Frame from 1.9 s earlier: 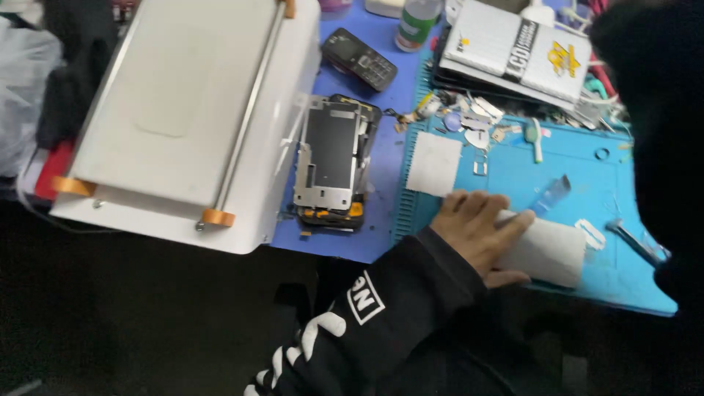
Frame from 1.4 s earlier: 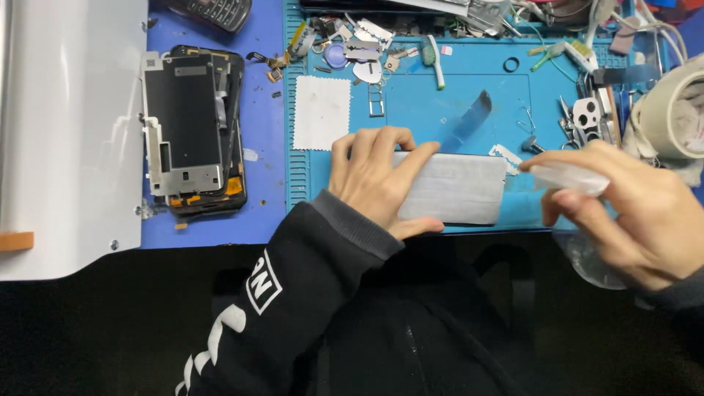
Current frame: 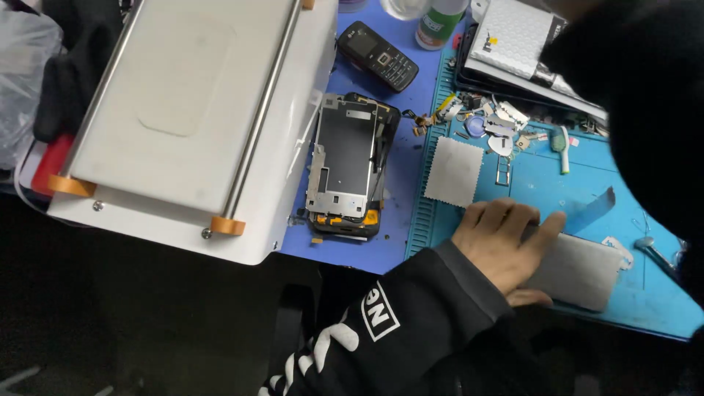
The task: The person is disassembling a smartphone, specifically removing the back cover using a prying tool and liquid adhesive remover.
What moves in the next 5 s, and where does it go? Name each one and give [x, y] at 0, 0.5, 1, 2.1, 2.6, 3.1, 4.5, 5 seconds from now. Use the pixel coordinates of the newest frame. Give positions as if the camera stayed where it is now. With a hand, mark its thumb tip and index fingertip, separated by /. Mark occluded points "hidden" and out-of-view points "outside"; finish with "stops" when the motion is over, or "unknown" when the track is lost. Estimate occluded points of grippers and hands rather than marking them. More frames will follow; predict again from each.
smartphone with gray taped back: [561, 267] [554, 268] [565, 272] [545, 223] [546, 220] [548, 216] [545, 218] [549, 224]
thin blue plastic prying sheet: [587, 210] [587, 210] [587, 210] [587, 210] [620, 239] [628, 241] [628, 272] [629, 261]
left hand: [549, 303]/[559, 215] [545, 307]/[554, 214] [553, 300]/[582, 221] [469, 168]/[568, 186] [472, 171]/[559, 190] [471, 176]/[559, 194] [471, 176]/[557, 192] [477, 174]/[561, 196]

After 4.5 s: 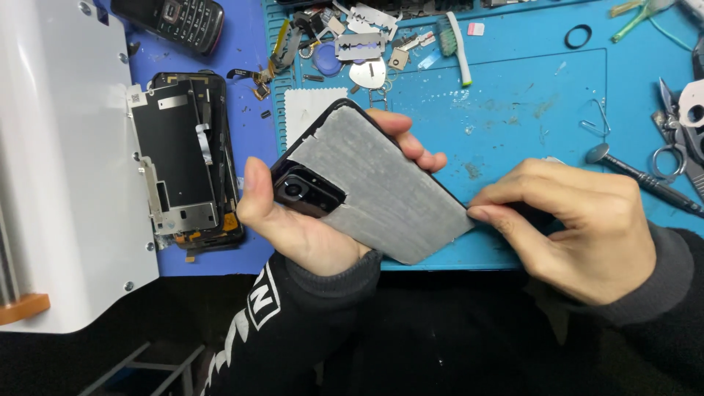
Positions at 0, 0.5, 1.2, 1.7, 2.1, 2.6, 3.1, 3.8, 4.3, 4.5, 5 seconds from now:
smartphone with gray taped back: [372, 183] [378, 189] [373, 190] [364, 192] [351, 194] [426, 192] [462, 175] [471, 191] [470, 191] [470, 189] [477, 188]
thin blue plastic prying sheet: [528, 216] [519, 204] [511, 193] [532, 225] [519, 188] [621, 142] [670, 162] [676, 198] [668, 209] [667, 212] [680, 209]
left hand: [242, 163]/[389, 137] [254, 156]/[397, 141] [257, 168]/[395, 141] [230, 177]/[371, 132] [214, 183]/[329, 129] [277, 197]/[327, 106] [555, 230]/[582, 156] [554, 220]/[576, 188] [567, 193]/[584, 178] [569, 188]/[581, 176] [577, 187]/[585, 181]
right hand: [484, 210]/[483, 202] [465, 195]/[470, 187] [459, 189]/[463, 179] [483, 220]/[478, 214] [518, 220]/[508, 136] [525, 227]/[524, 161] [554, 220]/[556, 170] [633, 203]/[642, 161] [629, 208]/[634, 188] [627, 204]/[634, 185] [632, 204]/[639, 185]

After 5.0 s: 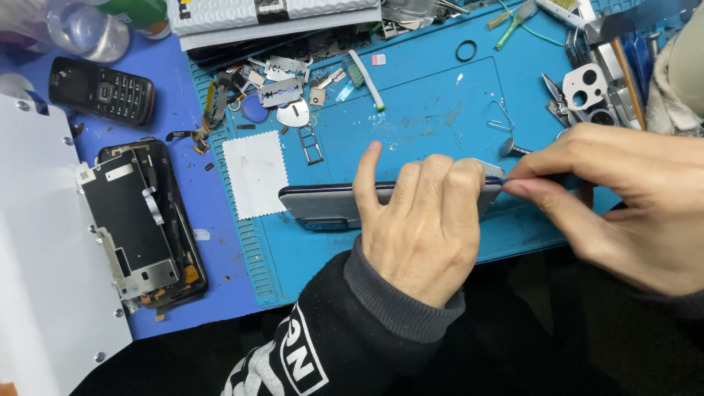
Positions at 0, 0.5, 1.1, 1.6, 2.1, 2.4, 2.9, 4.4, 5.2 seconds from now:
smartphone with gray taped back: [385, 200] [381, 202] [378, 198] [379, 194] [379, 195] [378, 192] [379, 183] [377, 166] [298, 201]
thin blue plastic prying sheet: [561, 180] [560, 183] [543, 194] [549, 204] [541, 210] [537, 213] [529, 219] [550, 93] [366, 106]
left hand: [466, 182]/[466, 176] [464, 183]/[464, 173] [462, 177]/[463, 170] [460, 176]/[464, 166] [455, 175]/[463, 161] [453, 176]/[458, 156] [446, 175]/[455, 144] [463, 178]/[248, 43] [364, 182]/[218, 184]
right hand: [517, 186]/[515, 169] [513, 185]/[517, 168] [509, 200]/[510, 165] [505, 191]/[498, 182] [491, 213]/[492, 200] [493, 218]/[493, 203] [488, 209]/[495, 200] [485, 154]/[469, 110] [366, 157]/[323, 128]

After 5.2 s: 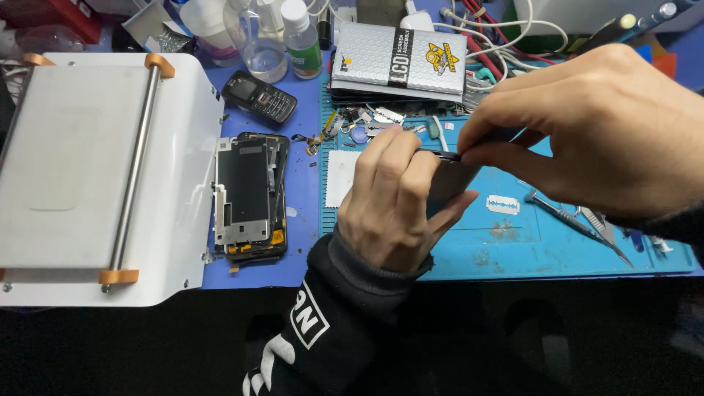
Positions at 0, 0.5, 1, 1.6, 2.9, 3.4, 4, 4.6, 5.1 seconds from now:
smartphone with gray taped back: [444, 179] [449, 177] [451, 180] [455, 179] [434, 170] [431, 172] [423, 179] [428, 180] [418, 181]
thin blue plastic prying sheet: [497, 136] [509, 140] hidden hidden [510, 158] [506, 167] [499, 162] [500, 195] [480, 218]
left hand: [471, 184]/[431, 150] [489, 183]/[438, 145] [487, 168]/[440, 157] [491, 166]/[439, 159] [464, 166]/[411, 146] [434, 187]/[410, 154] [436, 175]/[407, 153] [461, 162]/[415, 154] [452, 157]/[408, 154]
right hand: [487, 163]/[469, 144] [492, 165]/[483, 148] [527, 180]/[499, 161] [528, 174]/[504, 158] [476, 155]/[482, 151] [472, 155]/[480, 160] [476, 162]/[476, 158] [467, 180]/[467, 179] [451, 201]/[451, 196]

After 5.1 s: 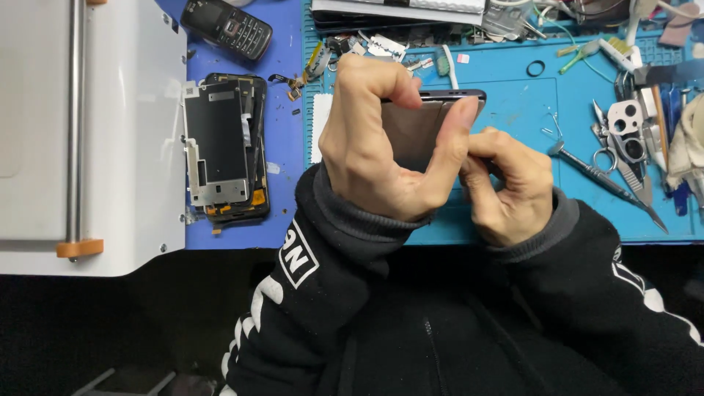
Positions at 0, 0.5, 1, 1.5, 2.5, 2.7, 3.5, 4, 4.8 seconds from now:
smartphone with gray taped back: [418, 130] [419, 121] [418, 118] [406, 112] [352, 122] [349, 119] [393, 170] [398, 191] [376, 179]
thin blue plastic prying sheet: [492, 176] hidden hidden hidden [448, 182] [445, 180] [508, 158] [521, 191] [482, 190]
left hand: [464, 98]/[406, 93] [465, 88]/[402, 91] [465, 87]/[401, 85] [459, 87]/[375, 76] [400, 83]/[305, 98] [396, 79]/[302, 94] [335, 183]/[293, 123] [355, 225]/[280, 144] [346, 182]/[292, 134]
right hand: [460, 155]/[460, 149] [451, 173]/[450, 167] [444, 185]/[450, 180] [436, 186]/[439, 180] [429, 176]/[432, 172] [427, 172]/[432, 169] [508, 188]/[506, 137] [528, 223]/[526, 158] [493, 210]/[488, 191]

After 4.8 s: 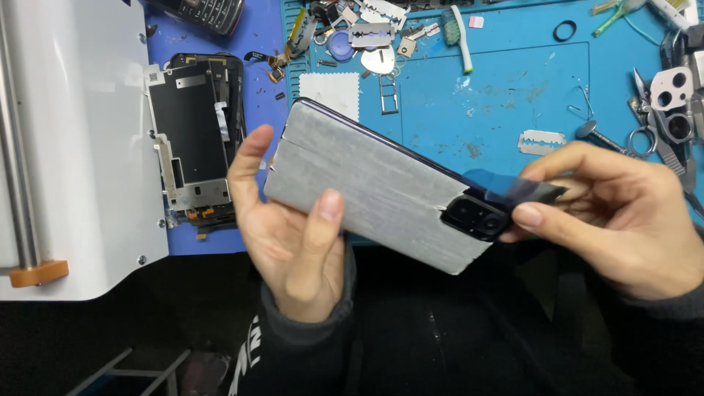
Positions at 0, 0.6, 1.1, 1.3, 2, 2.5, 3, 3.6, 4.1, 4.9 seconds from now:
smartphone with gray taped back: [385, 185] [376, 169] [394, 166] [403, 174] [400, 175] [378, 162] [378, 168] [376, 171] [367, 170] [356, 173]
thin blue plastic prying sheet: [515, 189] [468, 189] [492, 234] [493, 243] [502, 245] [486, 203] stops
left hand: [347, 202]/[280, 137] [272, 173]/[378, 96] [294, 137]/[414, 99] [308, 127]/[430, 102] [312, 126]/[436, 105] [278, 142]/[385, 82] [276, 143]/[384, 87] [276, 143]/[384, 85] [266, 150]/[370, 91] [256, 157]/[352, 97]
right hand: [527, 215]/[523, 191] [460, 199]/[466, 192] [468, 210]/[472, 213] [468, 221]/[476, 225] [470, 231]/[463, 222] [467, 195]/[461, 199] [466, 206]/[460, 206] [464, 214]/[465, 216] [461, 216]/[463, 220] [461, 216]/[464, 224]

